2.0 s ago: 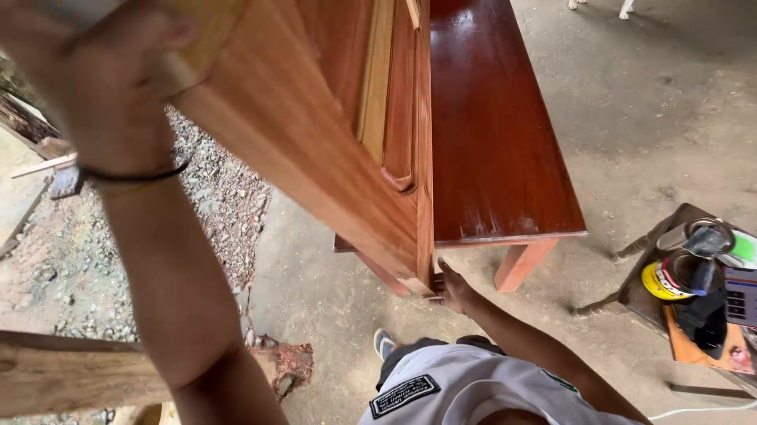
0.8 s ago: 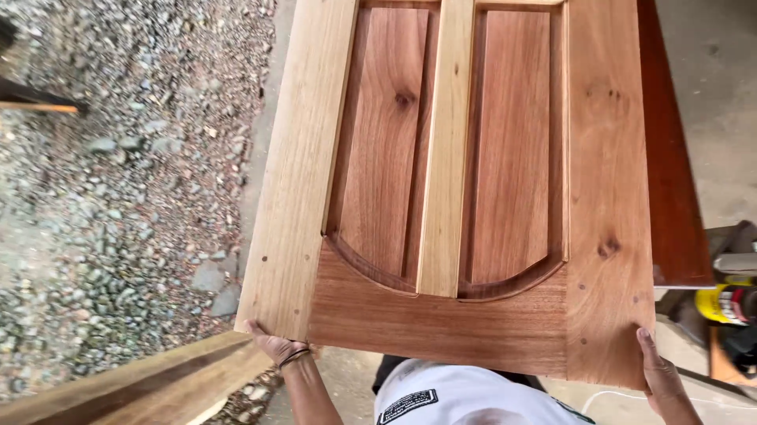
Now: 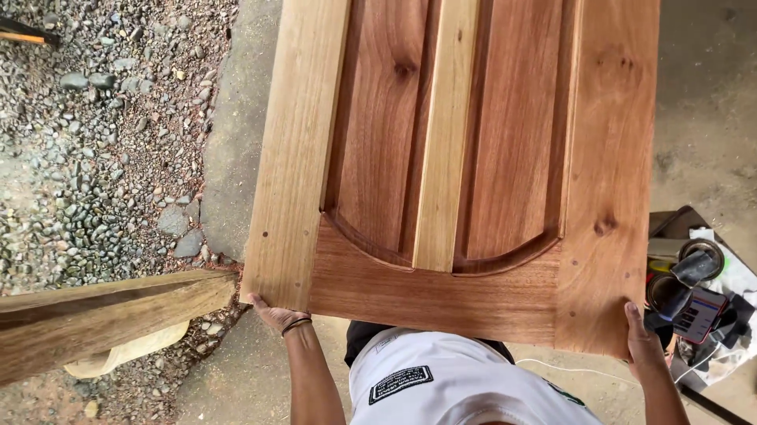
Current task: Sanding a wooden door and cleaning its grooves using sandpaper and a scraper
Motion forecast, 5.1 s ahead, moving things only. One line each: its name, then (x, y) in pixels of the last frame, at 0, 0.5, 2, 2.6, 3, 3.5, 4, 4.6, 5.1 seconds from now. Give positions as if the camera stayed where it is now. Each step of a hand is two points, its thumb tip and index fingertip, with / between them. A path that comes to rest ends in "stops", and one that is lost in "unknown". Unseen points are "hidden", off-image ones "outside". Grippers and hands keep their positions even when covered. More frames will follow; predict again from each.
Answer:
wooden panel door: (450, 142) (433, 209) (402, 156) stops
left hand: (251, 292)/(263, 282) (255, 296)/(251, 291) (353, 285)/(330, 258) (419, 330)/(422, 289) (468, 304)/(466, 265) (537, 316)/(525, 277) (531, 316)/(518, 279) (536, 312)/(517, 276) (534, 310)/(517, 277)
right hand: (628, 304)/(625, 317) (633, 307)/(642, 315) (660, 343)/(646, 338) (519, 344)/(512, 344) (544, 364)/(544, 365) (640, 364)/(635, 364) (626, 325)/(629, 310) (629, 314)/(640, 323) (634, 316)/(636, 313)

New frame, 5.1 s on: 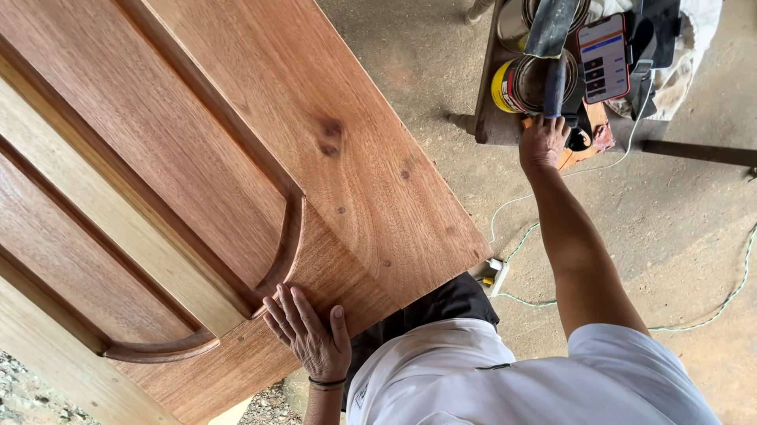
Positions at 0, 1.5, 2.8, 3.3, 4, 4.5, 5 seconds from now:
black and yellow sanding block: hidden outside (115, 399) outside (122, 424) (20, 318) (38, 338)
left hand: (337, 308)/(293, 289) outside (79, 369)/(31, 352) (89, 380)/(83, 350) (45, 347)/(17, 326) outside outside
right hand: (538, 126)/(539, 120) outside (115, 404)/(115, 383) outside outside/(113, 416) (23, 328)/(8, 316) (33, 343)/(34, 339)

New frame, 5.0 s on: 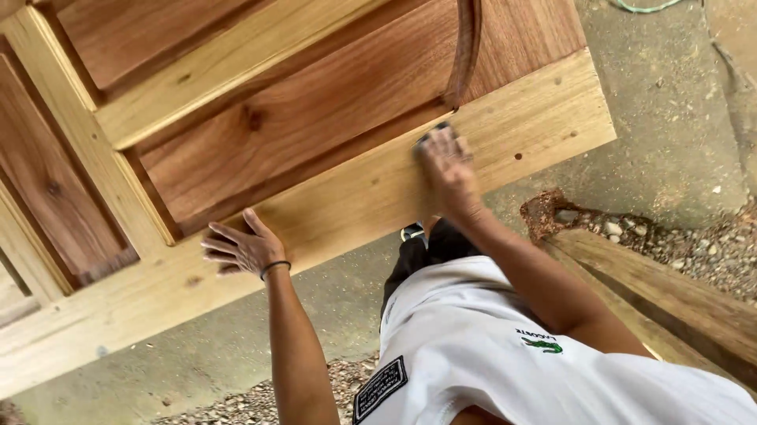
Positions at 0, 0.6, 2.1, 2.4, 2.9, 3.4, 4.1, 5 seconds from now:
black and yellow sanding block: (436, 141) (483, 107) (559, 81) (472, 127) (531, 111) (599, 94) (599, 117) (546, 149)
left hand: (248, 212)/(210, 226) (264, 206)/(241, 182) stops
right hand: (442, 157)/(435, 139) (477, 119)/(474, 107) (547, 93)/(553, 75) (477, 137)/(479, 113) (522, 130)/(528, 96) (582, 109)/(584, 89) (573, 132)/(573, 111) (534, 166)/(539, 140)

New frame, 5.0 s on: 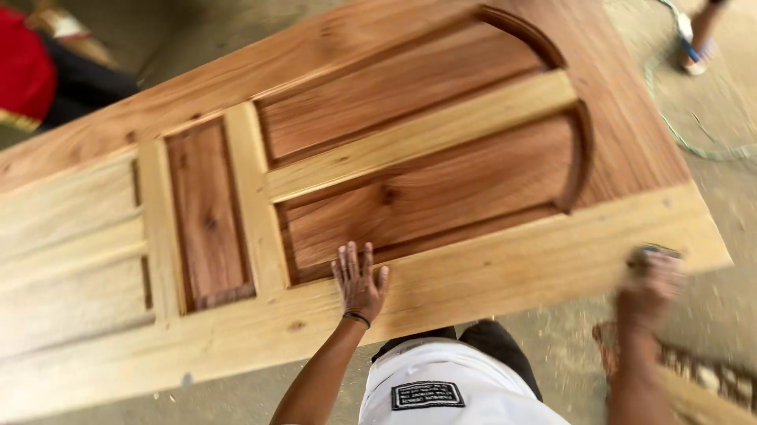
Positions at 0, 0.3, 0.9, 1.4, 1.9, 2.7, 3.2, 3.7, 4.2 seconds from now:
black and yellow sanding block: (654, 260) (610, 258) (567, 249) (554, 242) (540, 234) (692, 178) (690, 190) (426, 252) (483, 246)
left hand: (384, 269)/(367, 244) (453, 284)/(439, 253) (456, 291)/(438, 265) (306, 303)/(275, 303) (302, 296)/(273, 298) (305, 296)/(273, 298) (305, 293)/(274, 297) (305, 296)/(273, 297) (294, 305)/(264, 302)
right hand: (641, 275)/(646, 250) (605, 262)/(609, 252) (574, 277)/(563, 261) (670, 235)/(665, 230) (533, 241)/(530, 242) (675, 186)/(665, 182) (669, 195)/(669, 185) (438, 268)/(422, 254) (479, 263)/(470, 248)

